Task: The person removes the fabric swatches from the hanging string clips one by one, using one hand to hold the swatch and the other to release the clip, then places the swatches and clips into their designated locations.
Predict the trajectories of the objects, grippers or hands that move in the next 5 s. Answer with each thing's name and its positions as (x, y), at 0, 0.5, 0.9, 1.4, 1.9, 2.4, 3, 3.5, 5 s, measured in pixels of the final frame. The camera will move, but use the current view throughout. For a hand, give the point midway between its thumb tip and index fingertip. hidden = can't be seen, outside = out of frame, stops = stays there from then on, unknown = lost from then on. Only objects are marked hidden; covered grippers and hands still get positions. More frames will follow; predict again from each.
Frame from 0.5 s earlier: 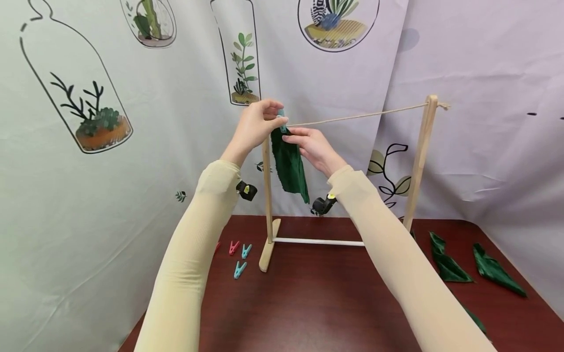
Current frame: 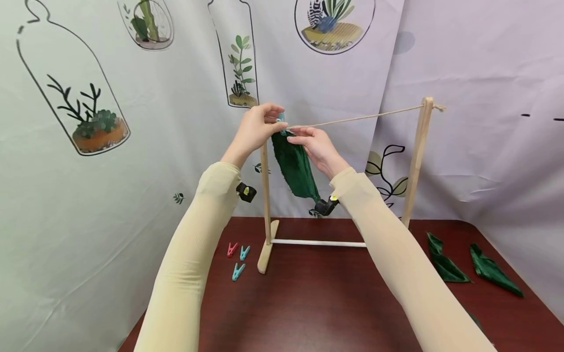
green velvet fabric swatch: (294, 165) (296, 165) (294, 165) (301, 165) (305, 166) (318, 168) (362, 169) (422, 159) (534, 244)
light blue clothespin: (282, 123) (284, 124) (284, 126) (285, 127) (284, 117) (266, 109) (228, 125) (197, 139) (190, 215)
left hand: (282, 115) (283, 116) (283, 118) (282, 122) (282, 109) (261, 101) (224, 116) (193, 129) (185, 213)
right hand: (285, 131) (289, 136) (289, 134) (291, 132) (297, 133) (310, 137) (355, 130) (425, 116) (546, 204)

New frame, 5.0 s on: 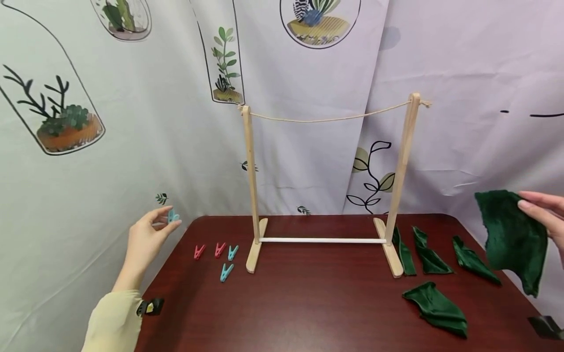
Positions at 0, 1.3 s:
green velvet fabric swatch: (514, 238) (505, 309)
light blue clothespin: (173, 217) (183, 271)
left hand: (168, 215) (178, 269)
right hand: (525, 199) (505, 276)

